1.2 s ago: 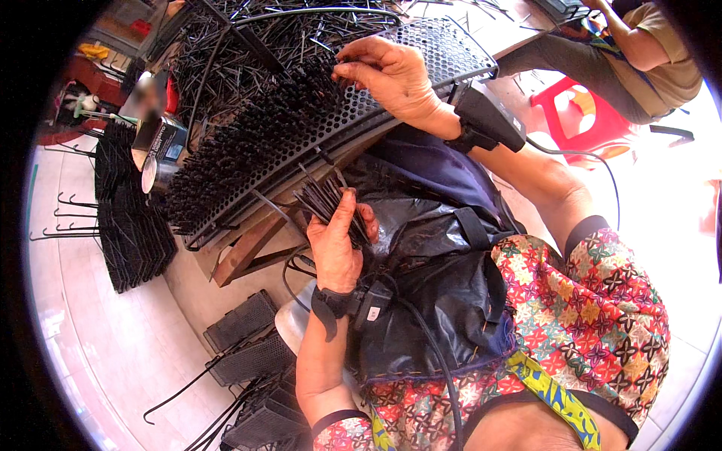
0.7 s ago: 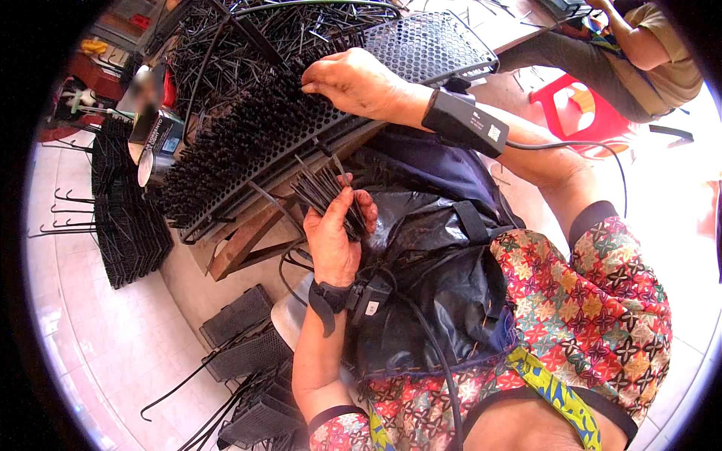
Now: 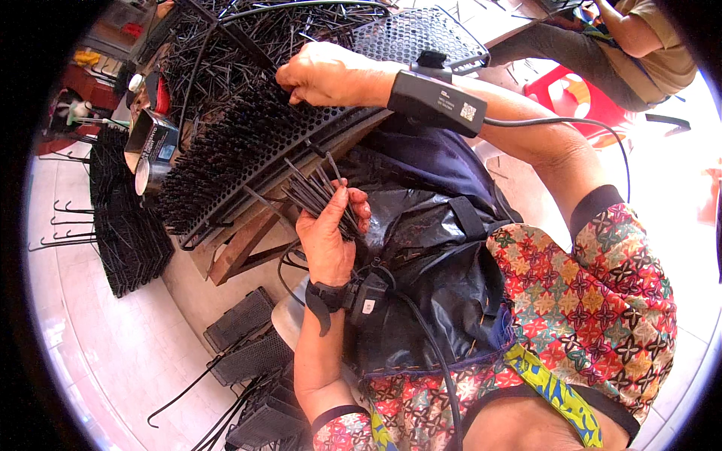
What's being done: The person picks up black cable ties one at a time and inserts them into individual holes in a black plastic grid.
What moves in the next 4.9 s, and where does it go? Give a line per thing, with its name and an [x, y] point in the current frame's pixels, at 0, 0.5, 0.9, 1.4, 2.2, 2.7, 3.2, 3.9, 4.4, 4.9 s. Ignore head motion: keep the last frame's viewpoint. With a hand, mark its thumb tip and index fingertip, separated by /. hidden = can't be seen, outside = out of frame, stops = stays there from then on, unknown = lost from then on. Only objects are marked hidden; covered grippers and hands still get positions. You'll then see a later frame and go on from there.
few black cable ties: hidden hidden hidden [364, 179] [353, 70] [346, 70] hidden hidden hidden hidden
black cable tie: hidden hidden hidden hidden hidden hidden hidden hidden [347, 151] [324, 85]
left hand: [341, 188]/[344, 185] [339, 187]/[342, 184] [363, 190]/[366, 186] [361, 196]/[364, 191] [341, 190]/[346, 187] unknown
right hand: [292, 96]/[294, 85] [331, 150]/[335, 135] [344, 173]/[348, 174] [360, 162]/[358, 158] [357, 56]/[351, 48] [349, 56]/[342, 52] [318, 85]/[317, 80] [332, 139]/[333, 127] [345, 113]/[343, 117] [320, 72]/[320, 66]

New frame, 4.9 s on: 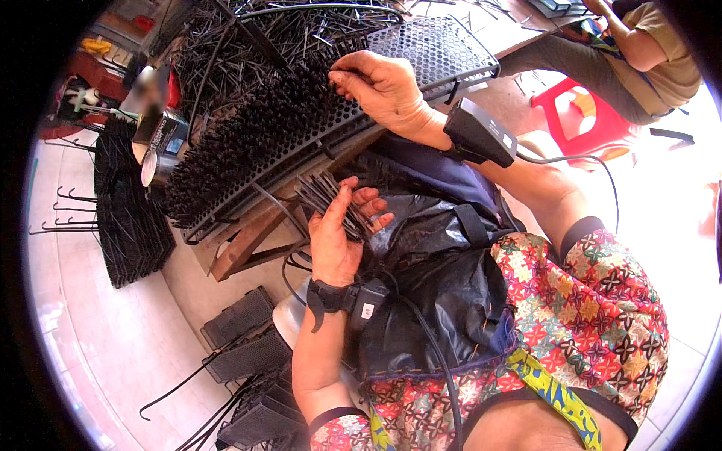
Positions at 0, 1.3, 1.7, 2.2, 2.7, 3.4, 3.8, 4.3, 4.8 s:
few black cable ties: hidden hidden [362, 186] [370, 170] [348, 85] hidden hidden hidden hidden
left hand: [343, 189]/[353, 180] [363, 193]/[371, 192] [357, 192]/[362, 191] [349, 189]/[355, 187] [345, 188]/[349, 189] [343, 186]/[347, 188] [345, 186]/[346, 186] [342, 183]/[348, 182] [343, 185]/[351, 182]
right hand: [333, 77]/[332, 71] [348, 181]/[353, 180] [357, 171]/[358, 168] [368, 146]/[368, 144] [352, 67]/[353, 66] [310, 94]/[313, 84] [309, 100]/[315, 89] [307, 93]/[318, 82] [301, 105]/[315, 91]

